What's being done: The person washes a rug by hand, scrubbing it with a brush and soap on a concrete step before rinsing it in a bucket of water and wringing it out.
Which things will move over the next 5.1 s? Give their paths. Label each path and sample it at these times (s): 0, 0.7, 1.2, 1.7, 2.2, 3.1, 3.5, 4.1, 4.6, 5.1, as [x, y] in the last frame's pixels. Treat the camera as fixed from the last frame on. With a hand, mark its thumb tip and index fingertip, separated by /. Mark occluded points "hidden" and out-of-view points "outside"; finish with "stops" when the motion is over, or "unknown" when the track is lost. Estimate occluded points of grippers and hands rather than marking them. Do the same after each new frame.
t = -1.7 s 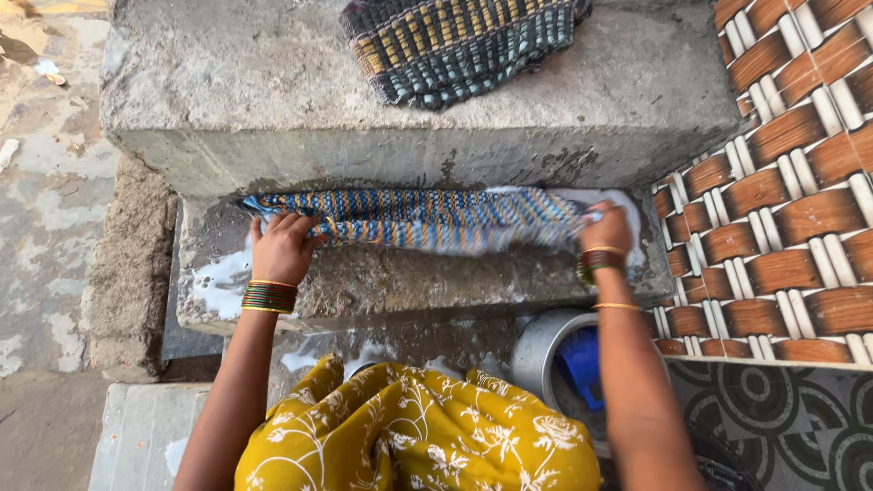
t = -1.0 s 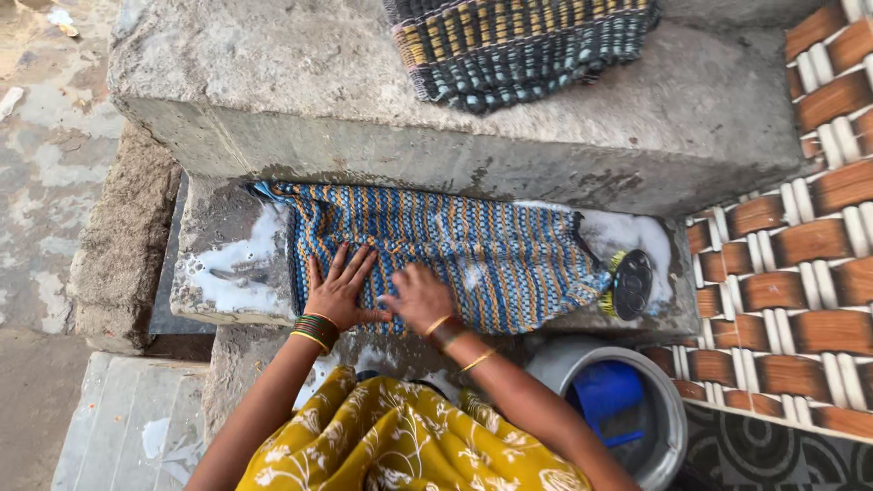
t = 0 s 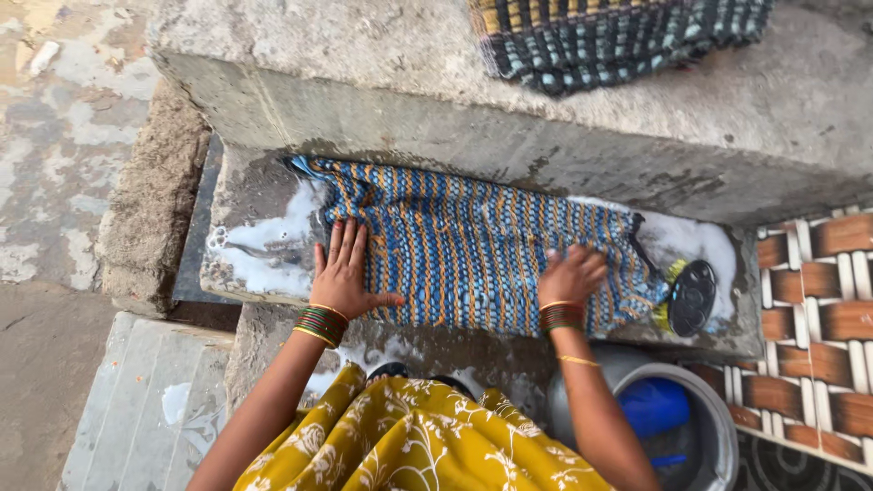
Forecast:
small blue soap bar: hidden hidden hidden hidden [611, 295] [486, 264] [489, 280] [543, 285] [585, 289] [613, 280]
left hand: [404, 305]/[362, 225] [361, 229]/[359, 200] [359, 210]/[354, 186] [391, 237]/[366, 202] [447, 280]/[437, 232] [426, 277]/[431, 241] [362, 260]/[358, 227] [391, 261]/[383, 228] [406, 265]/[389, 222] [441, 285]/[437, 237]
right hand: [550, 255]/[570, 251] [445, 268]/[432, 245] [341, 281]/[331, 251] [522, 278]/[522, 258] [592, 282]/[607, 279] [477, 290]/[481, 266] [483, 295]/[477, 268] [373, 313]/[365, 288] [573, 284]/[594, 264] [493, 262]/[482, 255]

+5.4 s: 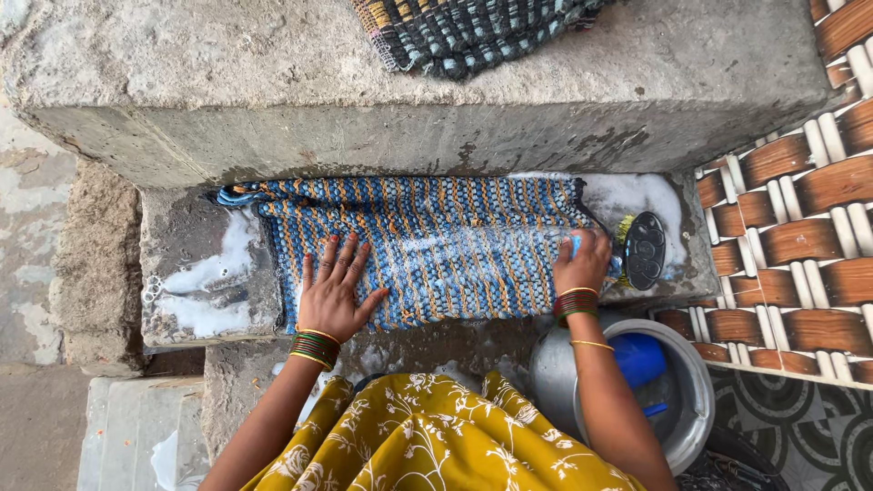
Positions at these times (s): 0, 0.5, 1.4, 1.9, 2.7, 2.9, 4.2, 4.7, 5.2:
blue and orange striped woven rug: [430, 251] [430, 251] [430, 251] [430, 251] [430, 251] [430, 251] [427, 248] [449, 237] [476, 226]
small blue soap bar: [577, 245] hidden hidden [390, 272] [495, 240] [576, 234] hidden hidden [653, 231]
left hand: [385, 291]/[364, 242] [361, 288]/[334, 253] [351, 292]/[307, 256] [378, 285]/[375, 241] [377, 278]/[374, 237] [378, 277]/[374, 237] [307, 212]/[251, 214] [276, 170]/[244, 153] [279, 217]/[259, 200]
right hand: [568, 242]/[577, 230] [418, 274]/[396, 264] [335, 291]/[315, 271] [392, 287]/[382, 273] [473, 256]/[469, 235] [557, 232]/[562, 210] [555, 206]/[574, 202] [629, 180]/[619, 179] [667, 212]/[659, 214]

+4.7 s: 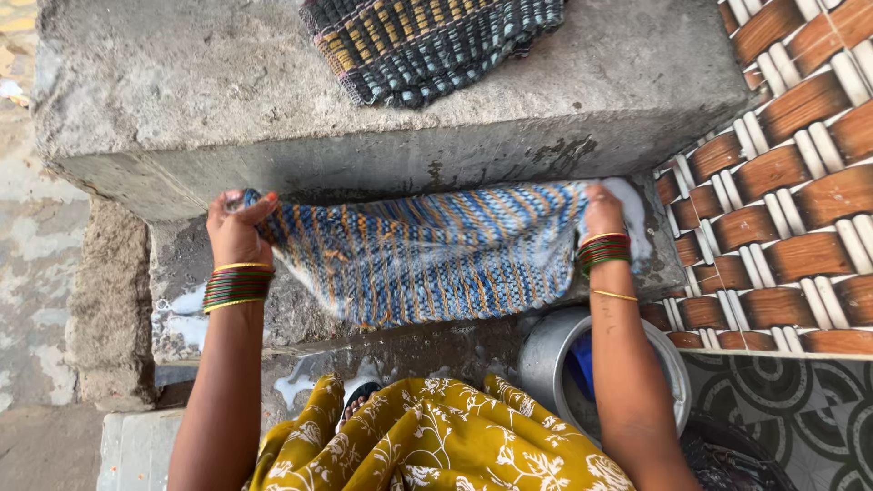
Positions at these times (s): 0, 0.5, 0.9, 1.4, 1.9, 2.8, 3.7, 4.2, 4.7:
blue and orange striped woven rug: [423, 252] [446, 241] [446, 257] stops
small blue soap bar: hidden [615, 236] [563, 245] [493, 257] [538, 244] [535, 236] [559, 241] [562, 243] [557, 234]
left hand: [267, 203]/[239, 191] [271, 244]/[254, 231] [305, 253]/[280, 240] [482, 284]/[467, 244] [474, 295]/[464, 260] [473, 300]/[462, 264] stops
right hand: [589, 192]/[580, 192] [625, 218]/[618, 221] [602, 247]/[610, 248] [476, 257]/[495, 246] [523, 246]/[531, 233] [522, 242]/[522, 219] [547, 246]/[555, 231] [547, 250]/[555, 238] [542, 236]/[554, 221]

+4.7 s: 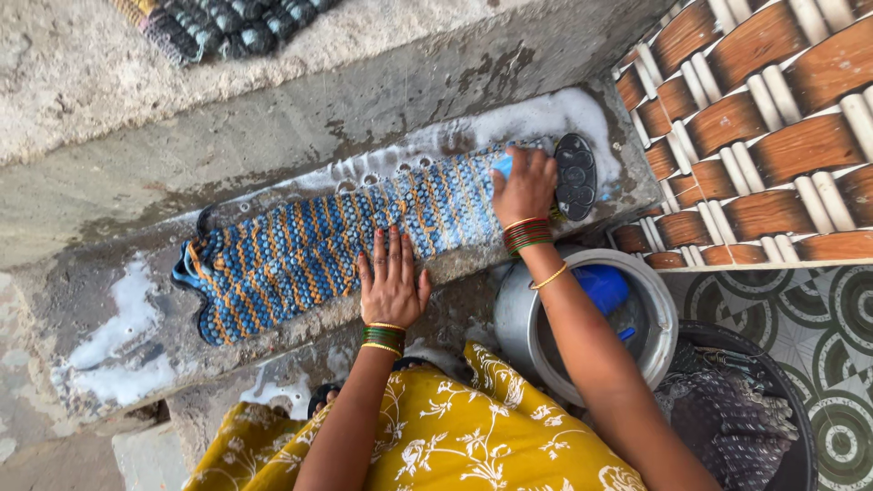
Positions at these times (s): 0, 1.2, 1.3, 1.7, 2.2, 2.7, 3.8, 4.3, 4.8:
small blue soap bar: [506, 168] [424, 203] [454, 181] [433, 218] [463, 222] [469, 217] [461, 185] [410, 224] [296, 242]
left hand: [422, 270]/[402, 233] [422, 269]/[402, 233] [421, 269]/[402, 233] [422, 269]/[402, 231] [421, 268]/[402, 231] [423, 268]/[403, 231] [425, 268]/[405, 231] [443, 234]/[425, 209] [320, 253]/[299, 229]
right hand: [490, 173]/[500, 153] [422, 214]/[410, 195] [450, 186]/[445, 168] [426, 230]/[418, 218] [459, 236]/[453, 218] [463, 227]/[454, 213] [452, 198]/[451, 180] [447, 200]/[462, 167] [447, 203]/[459, 168]

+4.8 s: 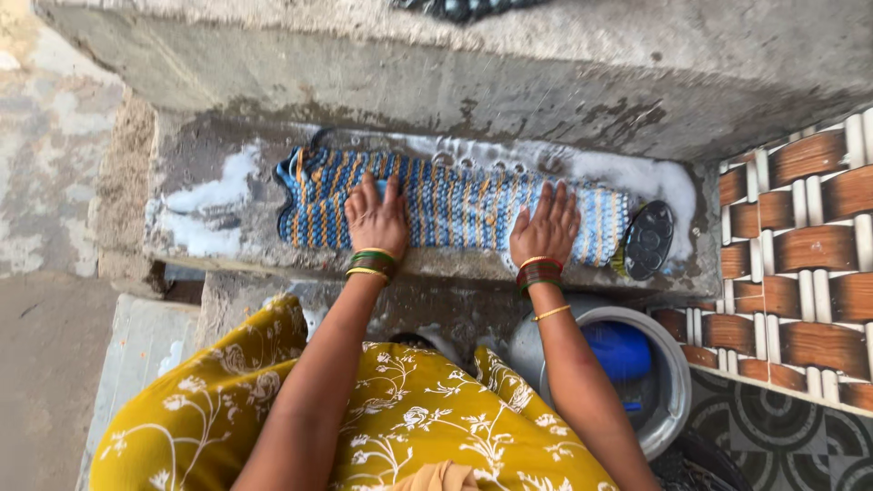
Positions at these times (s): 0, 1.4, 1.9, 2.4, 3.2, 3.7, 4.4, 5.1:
small blue soap bar: [381, 188] [395, 190] [304, 179] [311, 183] hidden hidden hidden hidden
left hand: [397, 206]/[388, 178] [410, 208]/[414, 184] [317, 197]/[322, 174] [353, 204]/[326, 169] [382, 180]/[388, 156] [404, 200]/[410, 169] [412, 223]/[417, 200] [341, 205]/[309, 192]
right hand: [524, 208]/[549, 182] [518, 208]/[541, 182] [398, 182]/[400, 158] [402, 178]/[412, 167] [421, 204]/[439, 167] stops

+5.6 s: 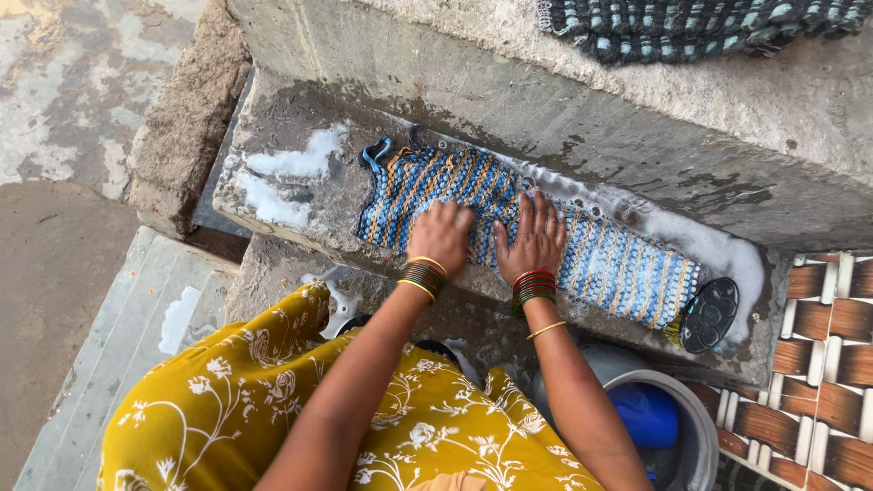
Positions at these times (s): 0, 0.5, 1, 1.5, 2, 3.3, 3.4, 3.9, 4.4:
left hand: [455, 231]/[461, 216] [483, 241]/[485, 234] [419, 220]/[421, 208] [432, 207]/[437, 192] [473, 186]/[470, 164] [501, 227]/[510, 199] [480, 205]/[484, 179] [412, 198]/[405, 169] [479, 244]/[495, 217]

